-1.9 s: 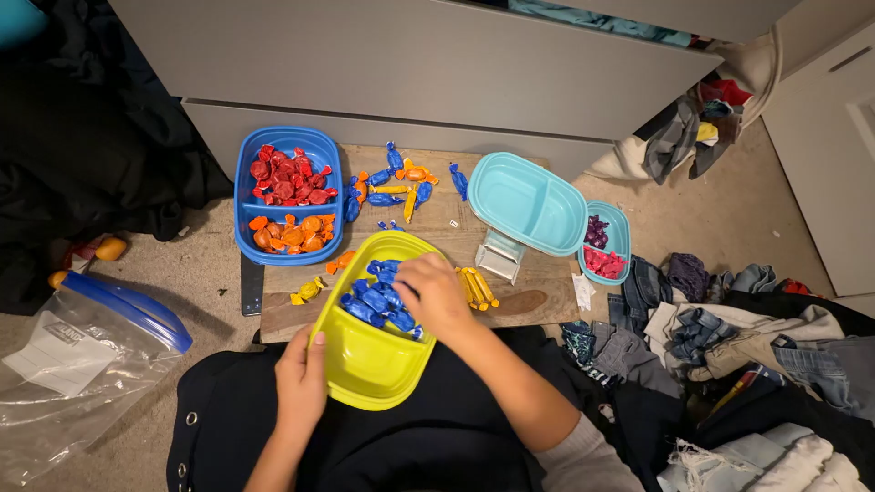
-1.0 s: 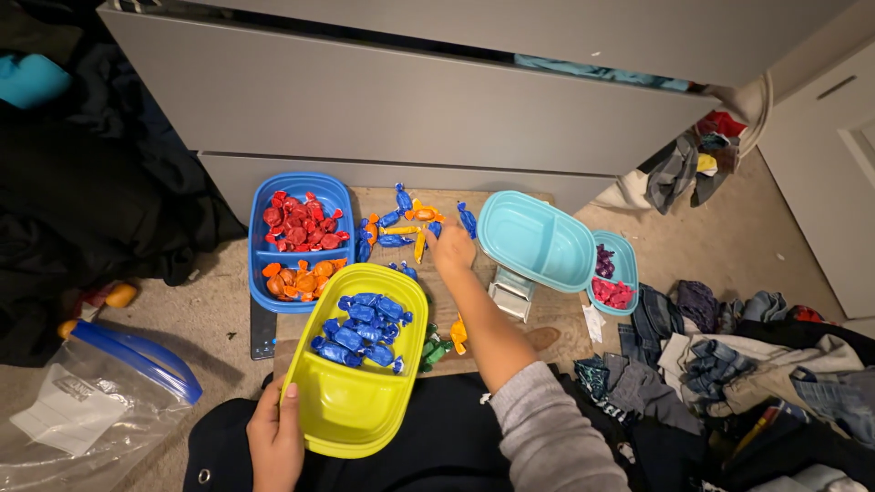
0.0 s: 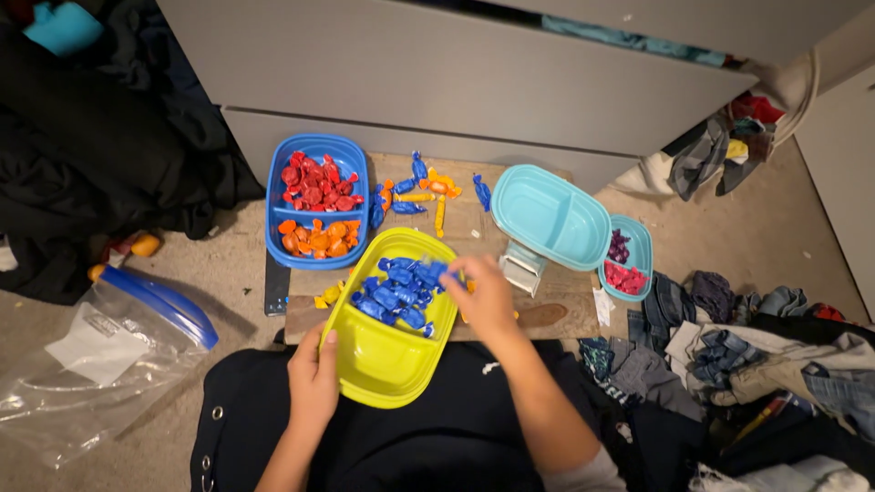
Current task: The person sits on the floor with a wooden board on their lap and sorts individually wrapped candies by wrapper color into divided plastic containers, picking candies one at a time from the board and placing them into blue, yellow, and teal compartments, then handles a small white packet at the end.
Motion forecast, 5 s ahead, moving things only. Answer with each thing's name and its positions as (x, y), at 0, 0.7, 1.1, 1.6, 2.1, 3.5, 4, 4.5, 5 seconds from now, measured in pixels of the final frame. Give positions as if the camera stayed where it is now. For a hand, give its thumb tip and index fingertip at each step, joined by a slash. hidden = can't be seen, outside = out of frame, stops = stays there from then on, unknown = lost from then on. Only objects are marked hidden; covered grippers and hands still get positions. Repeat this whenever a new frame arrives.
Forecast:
yellow divided plastic container: (391, 318) (406, 332) (385, 331) (353, 330) (351, 327) (444, 349) (437, 347) stops
blue wrapped candy: (440, 273) (424, 340) (408, 338) hidden hidden hidden hidden hidden hidden
blue wrapped candy: (407, 208) (407, 208) (407, 208) (407, 208) (402, 209) (408, 353) (400, 353) stops
left hand: (332, 335)/(337, 323) (343, 345)/(349, 331) (323, 348)/(329, 335) (289, 355)/(295, 341) (285, 352)/(293, 339) (395, 361)/(396, 330) (394, 362)/(394, 343) (390, 360)/(388, 340) (388, 360)/(385, 338)
right hand: (446, 278)/(455, 272) (429, 353)/(432, 345) (453, 311)/(455, 305) (416, 229)/(417, 208) (409, 222)/(412, 204) (417, 360)/(413, 338) (418, 350)/(416, 344) stops

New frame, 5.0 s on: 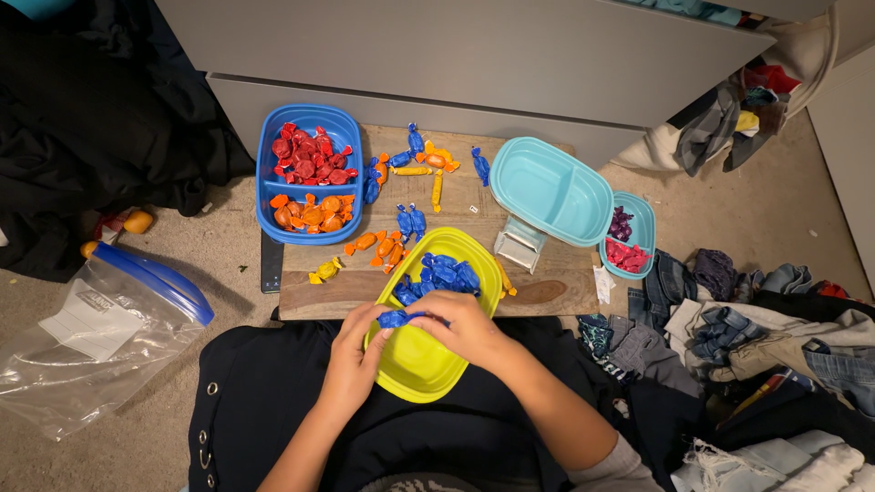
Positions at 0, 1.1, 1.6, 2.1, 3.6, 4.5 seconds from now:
yellow divided plastic container: (433, 316) (425, 311) (422, 314) (424, 311) (319, 305) (348, 300)
blue wrapped candy: (372, 189) (372, 189) (372, 189) (372, 189) (382, 191) (411, 220)
left hand: (389, 331)/(387, 310) (379, 326)/(377, 305) (380, 328)/(378, 304) (375, 323)/(375, 300) (252, 337)/(249, 311) (287, 328)/(284, 301)
right hand: (416, 323)/(412, 312) (411, 318)/(405, 311) (402, 328)/(413, 329) (407, 306)/(418, 312) (386, 214)/(381, 182) (412, 232)/(416, 214)

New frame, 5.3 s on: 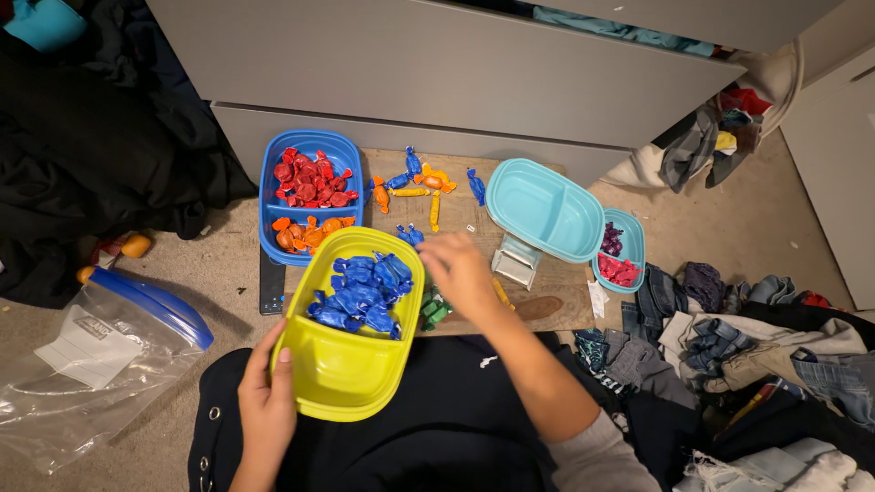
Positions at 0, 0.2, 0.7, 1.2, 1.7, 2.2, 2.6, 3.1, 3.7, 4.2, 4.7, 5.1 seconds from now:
yellow divided plastic container: (349, 324) (335, 327) (325, 327) (335, 327) (353, 330) (355, 331) (342, 334) (333, 325) (337, 317) (340, 320) (372, 328) (408, 346)
blue wrapped candy: (416, 236) (416, 236) (412, 242) (426, 232) (415, 304) (409, 313) hidden hidden hidden hidden hidden hidden
blue wrapped candy: (476, 186) (476, 186) (476, 186) (476, 186) (476, 186) (476, 186) (476, 186) (471, 182) (468, 181) (457, 186) (447, 278) (471, 330)
left hand: (287, 352)/(284, 324) (272, 358)/(267, 330) (260, 362)/(254, 335) (270, 360)/(267, 332) (290, 360)/(287, 331) (295, 359)/(293, 330) (278, 365)/(276, 337) (269, 354)/(266, 327) (273, 346)/(270, 320) (276, 350)/(273, 324) (310, 355)/(310, 327) (346, 365)/(350, 336)
right hand: (423, 259)/(423, 248) (440, 244)/(441, 233) (414, 255)/(408, 230) (424, 239)/(429, 227) (420, 314)/(411, 305) (411, 315)/(409, 300) (455, 231)/(456, 222) (475, 199)/(477, 182) (471, 198)/(472, 186) (466, 193)/(466, 185) (436, 278)/(446, 272) (451, 325)/(463, 321)

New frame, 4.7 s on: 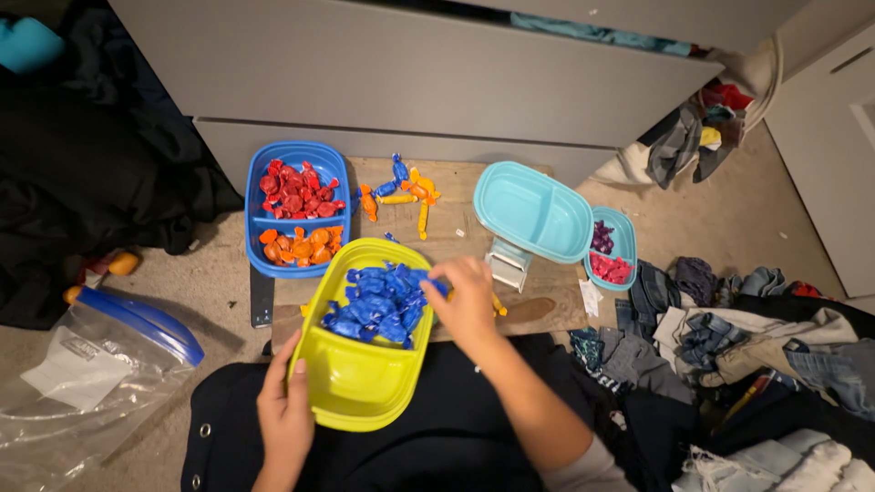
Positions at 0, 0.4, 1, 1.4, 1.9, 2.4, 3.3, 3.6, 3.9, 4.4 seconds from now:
yellow divided plastic container: (364, 335) (400, 352) (455, 364) (528, 354) (565, 331) (564, 322) stops
blue wrapped candy: (436, 286) (456, 336) (502, 358) hidden hidden hidden hidden hidden hidden hidden
blue wrapped candy: hidden hidden hidden hidden hidden hidden (602, 323) (586, 332) (577, 334) (577, 322)
left hand: (301, 365)/(301, 336) (338, 373)/(341, 345) (397, 376)/(401, 349) (475, 350)/(480, 328) (527, 314)/(533, 296) (516, 311)/(529, 287) (593, 325)/(600, 314) (580, 326)/(583, 329) (570, 327)/(574, 332) (571, 325)/(576, 311)
right hand: (427, 284)/(437, 278) (443, 331)/(454, 327) (484, 356)/(496, 345) (578, 344)/(594, 331) (611, 326)/(618, 312) (602, 321)/(612, 310) (601, 336)/(614, 318) (598, 341)/(603, 324) (590, 337)/(590, 333) (578, 333)/(591, 316)

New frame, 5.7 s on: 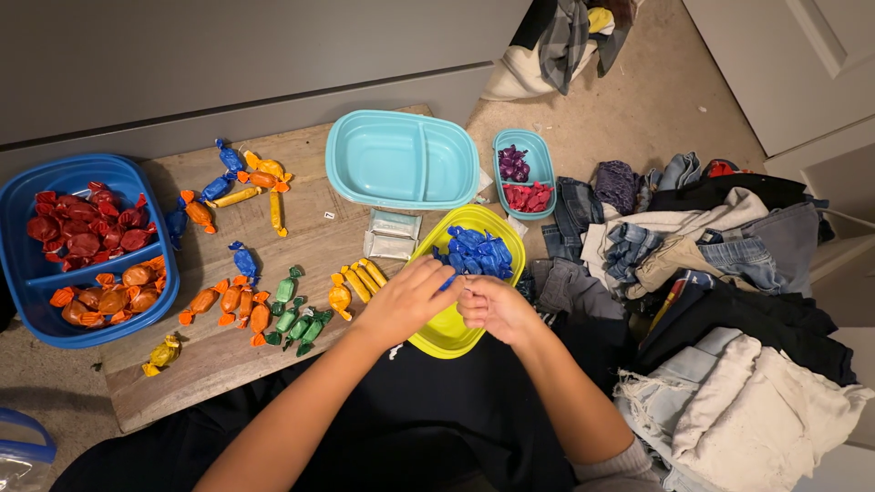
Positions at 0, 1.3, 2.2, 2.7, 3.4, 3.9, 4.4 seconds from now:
blue wrapped candy: (243, 261) (243, 261) (243, 261) (247, 261) (338, 244) (476, 281) (466, 290)
left hand: (440, 298)/(459, 280) (425, 287)/(423, 250) (261, 321)/(247, 301) (211, 351)/(191, 330) (236, 346)/(221, 324) (330, 324)/(321, 297) (347, 326)/(342, 297)
right hand: (467, 281)/(473, 294) (495, 264)/(496, 260) (408, 274)/(413, 262) (253, 272)/(267, 255) (337, 250)/(350, 238) (472, 285)/(484, 276) (460, 295)/(473, 281)

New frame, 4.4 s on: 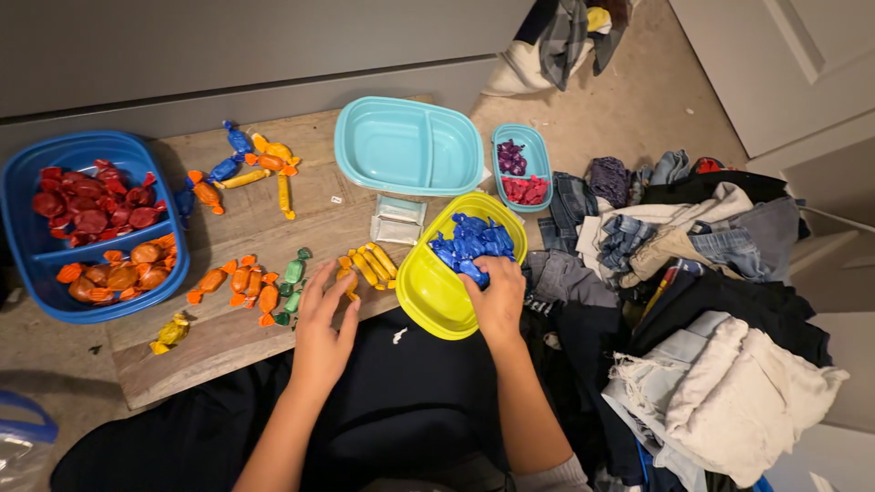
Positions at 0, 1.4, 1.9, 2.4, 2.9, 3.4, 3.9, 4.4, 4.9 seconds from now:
blue wrapped candy: (224, 169) (224, 169) (238, 166) (391, 223) (481, 260) (475, 265) (475, 262) hidden hidden
left hand: (356, 304)/(352, 275) (212, 296)/(193, 265) (222, 295)/(200, 264) (295, 293)/(279, 260) (361, 294)/(355, 259) (351, 298)/(344, 261) (327, 295)/(316, 263) (270, 298)/(249, 266) (208, 301)/(178, 268)
right hand: (464, 278)/(477, 265) (245, 181)/(227, 167) (253, 175)/(241, 158) (392, 236)/(398, 219) (473, 259)/(481, 244) (467, 276)/(478, 245) (462, 270)/(478, 233) (349, 230)/(350, 203) (253, 172)/(249, 154)

